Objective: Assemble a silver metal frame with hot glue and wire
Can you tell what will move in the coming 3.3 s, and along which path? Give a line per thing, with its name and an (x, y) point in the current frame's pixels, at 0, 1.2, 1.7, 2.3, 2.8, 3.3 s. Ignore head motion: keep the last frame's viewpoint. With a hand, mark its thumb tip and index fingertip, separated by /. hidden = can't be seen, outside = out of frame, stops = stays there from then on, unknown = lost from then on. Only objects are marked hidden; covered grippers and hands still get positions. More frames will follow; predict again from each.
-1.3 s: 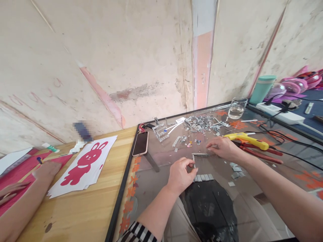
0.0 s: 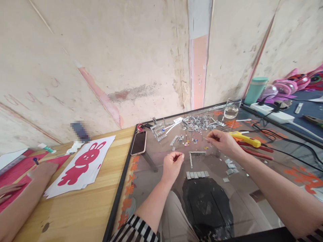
right hand: (208, 139)/(209, 141) (211, 133)/(214, 137) (228, 121)/(227, 131) (247, 112)/(248, 116) (225, 119)/(225, 121) (207, 115)/(208, 112)

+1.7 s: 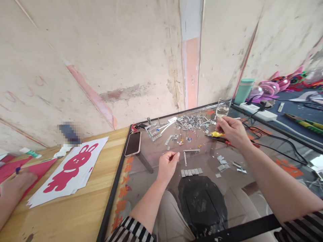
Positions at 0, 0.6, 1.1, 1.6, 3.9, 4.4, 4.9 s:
right hand: (219, 120)/(218, 129) (236, 110)/(237, 115) (217, 118)/(217, 120) (201, 114)/(201, 112) unknown

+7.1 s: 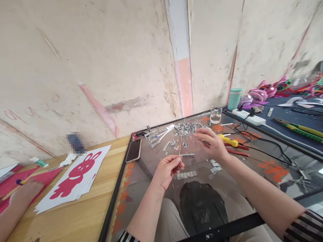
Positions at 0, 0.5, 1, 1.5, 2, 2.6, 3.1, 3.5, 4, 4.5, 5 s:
thin silver wire: (181, 138) (162, 133) (161, 137) (160, 140) (160, 139) (165, 138) (168, 134) (169, 135) (175, 137) stops
red-handled pliers: (235, 150) (235, 150) (235, 150) (235, 150) (235, 150) (235, 150) (235, 150) (235, 150) (235, 150) (235, 150) (221, 145)
left hand: (181, 158)/(182, 159) (166, 153)/(166, 152) (164, 153)/(164, 151) (163, 153)/(164, 151) (163, 153)/(164, 151) (167, 155)/(168, 153) (169, 156)/(171, 155) (171, 156)/(172, 155) (176, 158)/(178, 158) stops
right hand: (200, 140)/(194, 136) (210, 134)/(207, 131) (177, 187)/(179, 187) (175, 187)/(177, 188) (180, 178)/(179, 179) (210, 121)/(209, 119) (206, 124)/(207, 123) (201, 126)/(205, 131) (195, 154)/(192, 155) (233, 150)/(230, 151) (232, 151)/(229, 151)

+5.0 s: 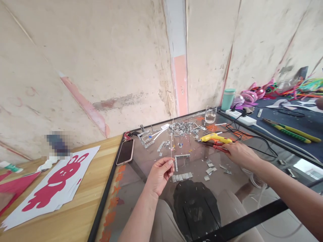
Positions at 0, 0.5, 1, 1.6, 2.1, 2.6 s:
thin silver wire: (172, 139) (172, 138) (172, 138) (169, 140) (160, 141) (163, 141)
red-handled pliers: (217, 146) (218, 146) (222, 130) (203, 120) (182, 153) (179, 158)
left hand: (173, 162)/(174, 161) (173, 162)/(174, 161) (173, 162)/(174, 160) (171, 161)/(172, 159) (162, 157)/(163, 155) (165, 158)/(166, 157)
right hand: (227, 152)/(224, 151) (228, 150)/(231, 153) (237, 135)/(230, 133) (207, 136)/(200, 124) (197, 163)/(189, 160) (192, 167)/(184, 163)

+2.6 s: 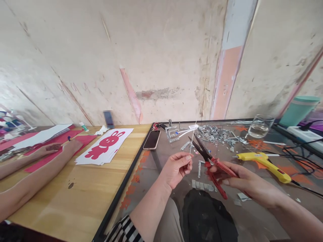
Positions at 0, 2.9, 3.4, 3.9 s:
thin silver wire: (192, 140) (201, 153) stops
red-handled pliers: (211, 163) hidden (214, 180) (207, 189)
left hand: (191, 157)/(192, 157) (193, 159)/(200, 164) (196, 165)/(198, 166) (194, 165)/(198, 165)

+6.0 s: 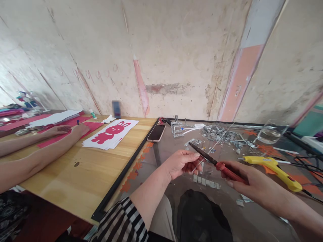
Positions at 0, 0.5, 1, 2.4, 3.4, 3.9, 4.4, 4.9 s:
thin silver wire: (211, 149) (210, 147) (210, 146) (196, 153) (181, 163) (181, 162) (183, 161) (185, 163)
red-handled pliers: hidden (216, 165) (215, 166) (200, 176) (187, 188) (185, 188) (189, 184) (191, 182)
left hand: (200, 155)/(205, 162) (203, 162)/(203, 162) (204, 161)/(203, 166) (191, 172)/(189, 176) (175, 185)/(174, 189) (174, 184)/(174, 188) (178, 181)/(178, 185) (182, 179)/(181, 183)

